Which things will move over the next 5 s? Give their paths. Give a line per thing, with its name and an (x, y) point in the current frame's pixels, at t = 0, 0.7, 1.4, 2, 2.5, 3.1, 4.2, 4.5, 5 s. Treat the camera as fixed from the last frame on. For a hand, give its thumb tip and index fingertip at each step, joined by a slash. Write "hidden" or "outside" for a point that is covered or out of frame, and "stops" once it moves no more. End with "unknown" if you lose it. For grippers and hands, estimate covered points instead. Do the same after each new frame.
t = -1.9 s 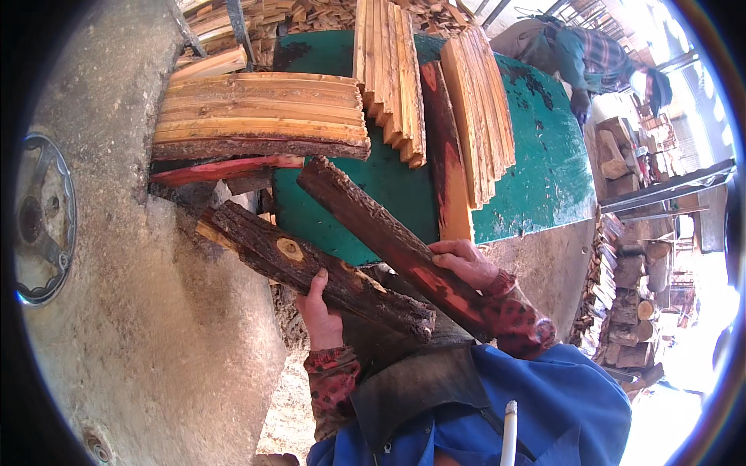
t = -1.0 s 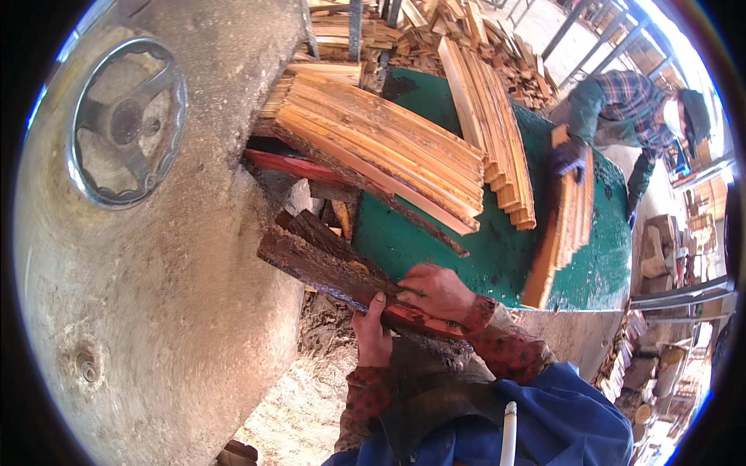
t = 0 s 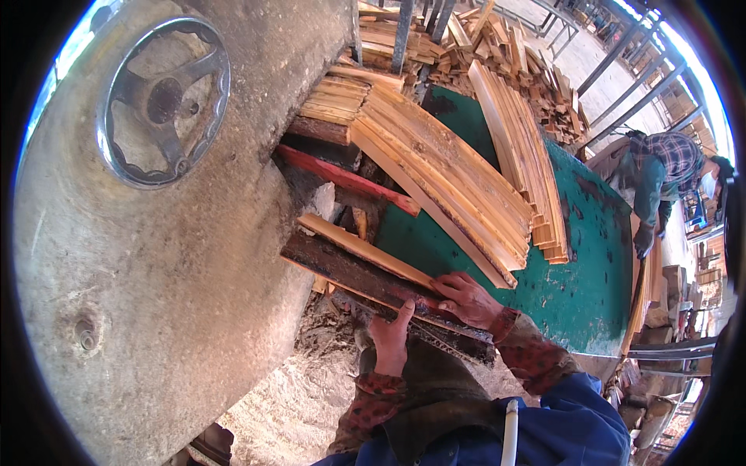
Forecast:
thin bark-edged wood strip: (385, 261) (369, 255) (374, 256) (399, 261) (420, 267) (435, 274) (417, 278) (410, 280) (413, 283)
narrow red wood slab: (346, 179) (327, 172) (377, 222) (382, 283) (386, 284) (393, 292) (386, 303) stops
reddish bark-edged plank: hidden hidden hidden hidden hidden (556, 190) (591, 190) (599, 202) (632, 245)
left hand: (409, 303)/(395, 295) (414, 301)/(401, 297) (411, 303)/(403, 299) (401, 297)/(387, 294) (390, 295)/(380, 295) (383, 292)/(382, 291) (372, 293)/(368, 286) stops
right hand: (439, 307)/(435, 285) (373, 204)/(365, 178) (443, 283)/(434, 254) (449, 331)/(440, 306) (438, 332)/(434, 303) (436, 327)/(434, 302) (556, 260)/(562, 246) (557, 277)/(563, 261) (550, 323)/(560, 313)

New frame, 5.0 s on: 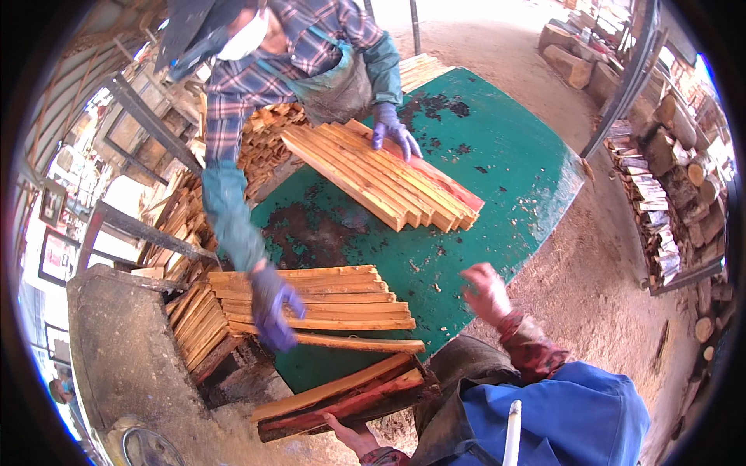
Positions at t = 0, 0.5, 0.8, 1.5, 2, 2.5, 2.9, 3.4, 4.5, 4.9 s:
thin bark-edged wood strip: (336, 389) (324, 389) (317, 392) (323, 385) (317, 384) (323, 384) (323, 384) (324, 383) (333, 389) (334, 397)
narrow red wood slab: (347, 407) (336, 407) (328, 405) (338, 398) (334, 390) (334, 394) (334, 393) (333, 395) (346, 398) (346, 407)
reddish-brown bark slab: (219, 355) (219, 355) (219, 355) (219, 355) (221, 354) (222, 354) (234, 350) (267, 355) (328, 382) (328, 387)
left hand: (324, 416)/(329, 404) (331, 409)/(337, 404) (336, 406)/(343, 404) (336, 398)/(331, 401) (348, 393)/(343, 399) (344, 394)/(345, 396) (344, 394)/(344, 395) (341, 397)/(340, 396) (350, 400)/(349, 401) (352, 404)/(361, 404)
right hand: (467, 290)/(464, 275) (405, 376)/(398, 364) (395, 387)/(384, 373) (263, 338)/(253, 316) (254, 340)/(248, 314) (244, 326)/(252, 315) (272, 303)/(282, 296) (325, 323)/(304, 302) (287, 337)/(284, 330) (197, 274)/(200, 266)

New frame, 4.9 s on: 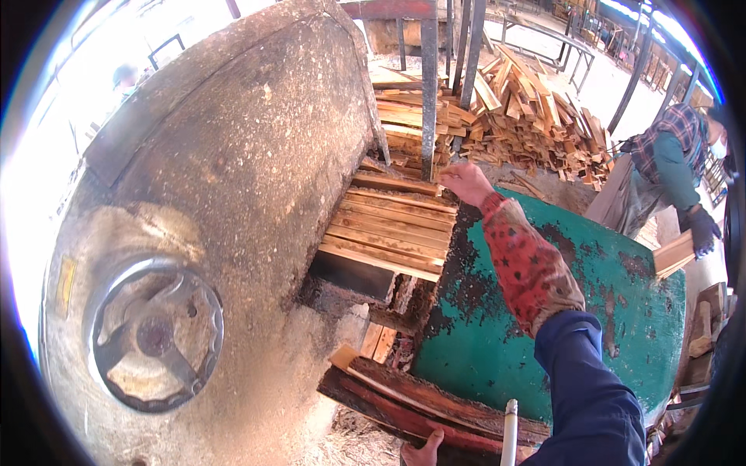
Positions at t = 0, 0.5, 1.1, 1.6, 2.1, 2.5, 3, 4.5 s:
bundle of bark-covered wood slabs: (425, 417) (415, 409) (412, 404) (416, 408) (421, 411) (429, 411) (435, 410) (414, 408)
reddish-brown bark slab: (441, 402) (426, 398) (426, 396) (430, 400) (434, 402) (443, 402) (449, 399) hidden
wide pale slab with bark back: hidden (380, 165) (384, 165) (394, 163) (471, 123) (545, 108) (550, 279) (410, 391)
left hand: (439, 431)/(429, 431) (427, 420)/(419, 423) (425, 414)/(417, 418) (426, 416)/(418, 420) (430, 419)/(419, 423) (439, 431)/(425, 434) (437, 426)/(412, 428) (432, 424)/(425, 415)
right hand: (439, 179)/(443, 176) (393, 169)/(395, 163) (399, 167)/(402, 165) (416, 167)/(418, 162) (478, 134)/(478, 128) (562, 109)/(559, 100) (574, 295)/(578, 275) (456, 431)/(451, 399)

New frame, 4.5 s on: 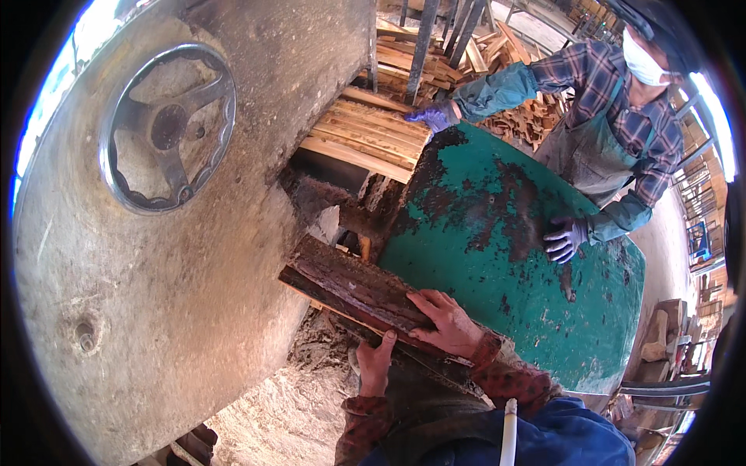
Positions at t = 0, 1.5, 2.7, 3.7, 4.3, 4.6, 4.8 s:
bundle of bark-covered wood slabs: (375, 309) (387, 325) (393, 324) (387, 310) (392, 310) stops
wide pale slab with bark back: (373, 289) (391, 325) (399, 312) (386, 301) (387, 301) stops
rough narrow bark offcut: hidden (555, 309) (504, 310) (389, 262) (396, 267) (402, 267) (403, 267)
left hand: (392, 331)/(384, 325) (365, 332)/(358, 333) (374, 332)/(369, 331) (388, 325)/(378, 323) (379, 324)/(372, 324) stops
right hand: (417, 334)/(413, 295) (508, 327)/(512, 305) (547, 349)/(547, 327) (437, 297)/(441, 276) (457, 317)/(464, 290) (461, 324)/(466, 294) (466, 327)/(471, 299)

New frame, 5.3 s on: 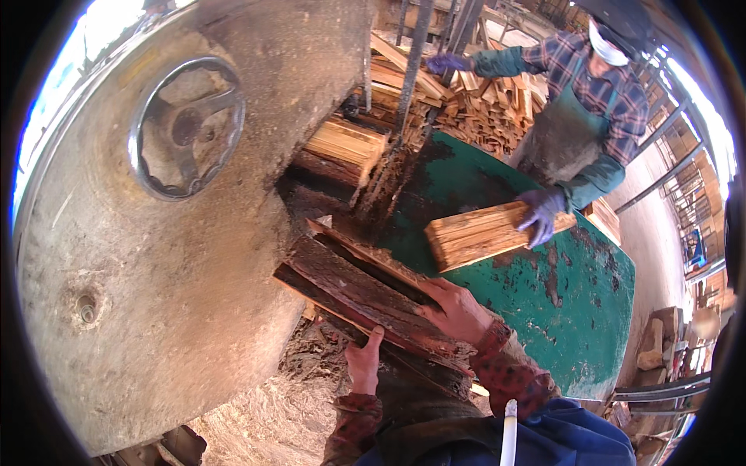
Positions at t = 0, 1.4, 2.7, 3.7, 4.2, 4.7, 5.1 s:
bundle of bark-covered wood slabs: (375, 303) (364, 295) (381, 312) (385, 319) (387, 327) (379, 348) (409, 384)
wide pale slab with bark back: (375, 296) (362, 284) (384, 303) (385, 319) (385, 330) (373, 344) (402, 377)
rough narrow bark offcut: (373, 259) (364, 249) (396, 272) hidden hidden hidden hidden
slab with pale oval patch: (326, 168) (350, 174) (392, 239) (402, 279) (417, 303) (416, 332) (447, 370)
left hand: (379, 328)/(368, 327) (390, 331)/(384, 333) (380, 332)/(373, 332) (358, 338)/(362, 331) (356, 344)/(368, 336) (349, 361)/(355, 347) (378, 391)/(380, 379)
right hand: (419, 311)/(421, 283) (399, 206)/(416, 191) (452, 270)/(454, 261) (418, 322)/(433, 303) (409, 350)/(428, 337) (402, 388)/(428, 355) (421, 428)/(440, 391)

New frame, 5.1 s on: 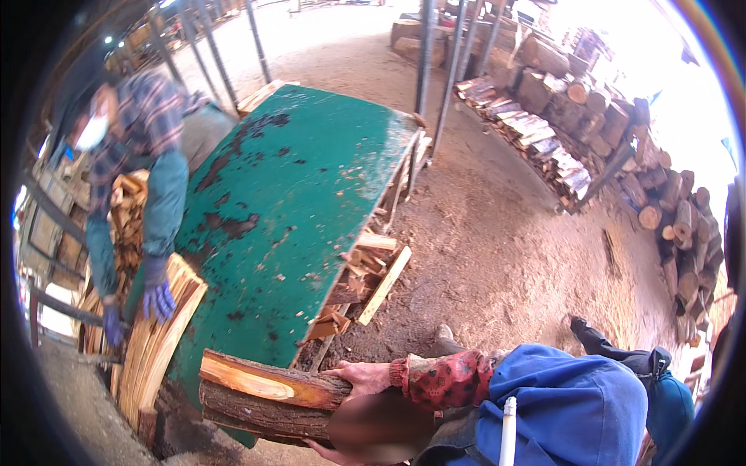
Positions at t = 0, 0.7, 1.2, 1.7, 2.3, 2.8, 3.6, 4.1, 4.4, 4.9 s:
bundle of bark-covered wood slabs: (303, 408) (459, 242) (494, 169) (510, 130) (508, 104) (513, 92) (506, 101) (490, 92) (482, 99) (475, 102)
wide pale slab with bark back: (291, 415) (450, 243) (489, 170) (508, 132) (506, 105) (511, 93) (507, 100) (489, 91) (483, 100) (475, 104)
slab with pale oval patch: (274, 386) (457, 210) (499, 149) (520, 124) (513, 98) (522, 92) (517, 104) (499, 97) (490, 107) (483, 107)
left hand: (305, 437)/(311, 420) (441, 259)/(448, 260) (479, 165)/(486, 174) (500, 123)/(505, 135) (498, 99)/(502, 110) (506, 85)/(510, 94) (501, 98)/(502, 105) (486, 85)/(482, 93) (478, 92)/(469, 91) (468, 100)/(466, 97)
right hand: (345, 412)/(322, 374) (496, 265)/(482, 238) (516, 187)/(515, 182) (529, 144)/(529, 148) (524, 109)/(523, 115) (524, 96)/(525, 106) (516, 99)/(517, 109) (493, 91)/(495, 99) (480, 105)/(490, 111) (476, 110)/(486, 113)

